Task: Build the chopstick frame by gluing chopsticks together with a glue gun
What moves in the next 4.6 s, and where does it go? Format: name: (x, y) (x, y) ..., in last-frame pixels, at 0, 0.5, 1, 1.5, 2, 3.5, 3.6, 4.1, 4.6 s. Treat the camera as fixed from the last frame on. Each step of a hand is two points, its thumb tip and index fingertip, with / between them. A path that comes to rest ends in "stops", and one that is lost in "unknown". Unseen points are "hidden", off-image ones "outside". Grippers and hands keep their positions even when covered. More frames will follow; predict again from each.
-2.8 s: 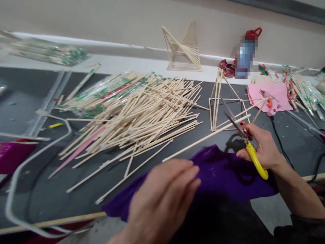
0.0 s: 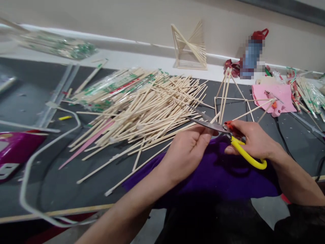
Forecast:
scissors with yellow and red handles: (226, 131) (227, 131) (231, 132) (234, 131) (232, 130) (231, 129) (231, 129) (232, 133) (230, 131)
wooden chopstick: (207, 129) (213, 125) (215, 125) (213, 121) (215, 122) (207, 131) (205, 133) (205, 133) (209, 130)
left hand: (211, 132)/(211, 148) (213, 132)/(209, 151) (215, 137)/(205, 152) (213, 126)/(211, 129) (212, 125)/(219, 129) (213, 129)/(220, 135) (213, 129)/(218, 139) (213, 132)/(211, 147) (216, 130)/(216, 135)
right hand: (221, 152)/(231, 137) (221, 153)/(232, 137) (225, 156)/(236, 138) (223, 150)/(233, 133) (220, 147)/(229, 129) (221, 153)/(232, 131) (220, 153)/(231, 131) (222, 156)/(232, 134) (221, 152)/(232, 131)

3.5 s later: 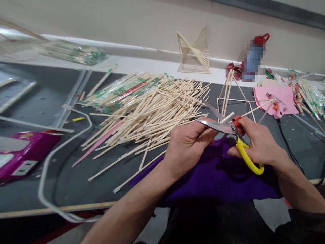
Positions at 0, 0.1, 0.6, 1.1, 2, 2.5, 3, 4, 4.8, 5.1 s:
scissors with yellow and red handles: (234, 130) (233, 130) (234, 134) (232, 131) (236, 140) (237, 132) (231, 135) (238, 132) (228, 135) (229, 137)
wooden chopstick: (210, 131) (209, 133) (208, 133) (212, 131) (220, 138) (217, 125) (214, 130) (215, 129) stops
left hand: (216, 129)/(222, 135) (216, 130)/(221, 139) (216, 132)/(214, 146) (219, 130)/(219, 135) (226, 140)/(222, 152) (215, 128)/(217, 132) (215, 134)/(220, 143) (221, 133)/(217, 136) (210, 130)/(210, 137) (220, 135)/(210, 144)
right hand: (223, 153)/(234, 132) (223, 153)/(233, 131) (224, 156)/(234, 135) (223, 152)/(234, 132) (230, 165)/(238, 141) (225, 150)/(235, 132) (223, 155)/(232, 136) (229, 152)/(238, 136) (222, 155)/(235, 142) (226, 160)/(238, 143)

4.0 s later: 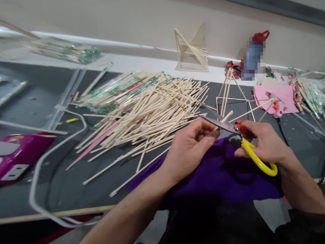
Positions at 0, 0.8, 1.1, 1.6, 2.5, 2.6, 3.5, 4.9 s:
scissors with yellow and red handles: (238, 132) (228, 136) (229, 138) (235, 143) (225, 134) stops
wooden chopstick: (214, 129) (213, 127) (215, 129) (217, 140) (210, 122) (210, 123) (212, 121) (208, 125)
left hand: (220, 134)/(216, 137) (209, 131)/(209, 138) (219, 137)/(209, 145) (219, 141)/(211, 159) (203, 130)/(206, 134) (202, 131)/(205, 136) (209, 130)/(208, 132) (209, 133)/(206, 133)
right hand: (229, 153)/(237, 137) (222, 157)/(235, 142) (226, 161)/(237, 143) (231, 166)/(239, 143) (214, 158)/(231, 144) (215, 157)/(230, 144) (223, 150)/(233, 138) (223, 153)/(235, 140)

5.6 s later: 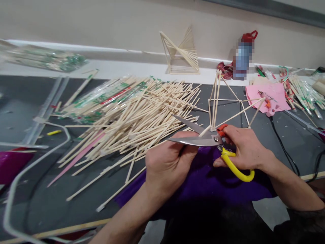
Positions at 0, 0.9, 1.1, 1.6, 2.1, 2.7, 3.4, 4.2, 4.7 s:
scissors with yellow and red handles: (216, 140) (221, 148) (220, 148) (229, 130) (248, 124) (247, 123) (218, 141) (213, 142) (213, 142)
wooden chopstick: (200, 136) (201, 150) (201, 149) (198, 135) (193, 128) (193, 128) (188, 155) (195, 134) (194, 136)
left hand: (196, 141)/(201, 142) (205, 152)/(200, 161) (204, 149)/(197, 161) (197, 139)/(201, 138) (186, 135)/(187, 135) (189, 131)/(190, 136) (195, 142)/(197, 138) (190, 136)/(193, 134) (190, 141)/(195, 139)
right hand: (209, 167)/(220, 140) (220, 176)/(227, 146) (219, 173)/(227, 146) (223, 152)/(232, 134) (235, 136)/(245, 129) (236, 136)/(245, 129) (216, 163)/(229, 147) (208, 167)/(223, 150) (207, 168)/(216, 142)

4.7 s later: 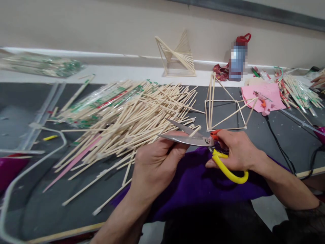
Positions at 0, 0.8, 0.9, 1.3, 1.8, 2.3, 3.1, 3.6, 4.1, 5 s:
scissors with yellow and red handles: (209, 142) (213, 149) (212, 147) (207, 142) (208, 144) (207, 146) (212, 147) (210, 141) (211, 142) (212, 142)
wooden chopstick: (189, 137) (192, 153) (191, 147) (188, 135) (191, 138) (190, 143) (194, 145) (192, 135) (196, 138) (197, 137)
left hand: (184, 141)/(190, 140) (195, 153)/(192, 158) (194, 150)/(192, 154) (183, 139)/(187, 142) (186, 141)/(192, 138) (189, 149)/(192, 155) (197, 150)/(192, 159) (186, 142)/(191, 144) (190, 145)/(197, 138) (191, 143)/(198, 139)
right hand: (202, 168)/(212, 142) (212, 172)/(218, 145) (210, 169)/(217, 143) (202, 164)/(213, 146) (201, 168)/(211, 142) (202, 176)/(213, 145) (210, 174)/(219, 148) (201, 166)/(213, 144) (203, 167)/(213, 143) (205, 163)/(216, 142)

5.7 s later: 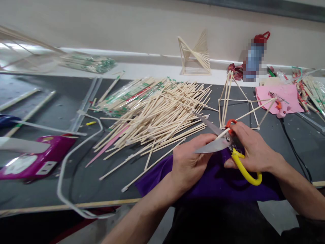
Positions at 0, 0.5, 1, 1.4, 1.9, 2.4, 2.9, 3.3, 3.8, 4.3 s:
scissors with yellow and red handles: (229, 140) (228, 140) (227, 138) (228, 140) (228, 139) (228, 137) (229, 137) (229, 137) (242, 131) (291, 107)
wooden chopstick: (216, 139) (215, 136) (214, 135) (215, 138) (215, 136) (214, 136) (216, 136) (216, 134) (208, 132) (215, 140)
left hand: (215, 145)/(223, 143) (211, 141)/(216, 147) (210, 140)/(216, 141) (213, 143)/(219, 146) (210, 141)/(215, 144) (212, 140)/(214, 142) (210, 141)/(217, 147) (210, 140)/(211, 152) (207, 135)/(210, 139) (216, 142)/(218, 143)
right hand: (219, 167)/(227, 137) (220, 166)/(232, 141) (219, 162)/(228, 136) (220, 164)/(230, 139) (219, 163)/(231, 140) (220, 161)/(229, 134) (220, 161)/(230, 137) (221, 159)/(233, 139) (227, 148)/(240, 134) (280, 111)/(290, 116)

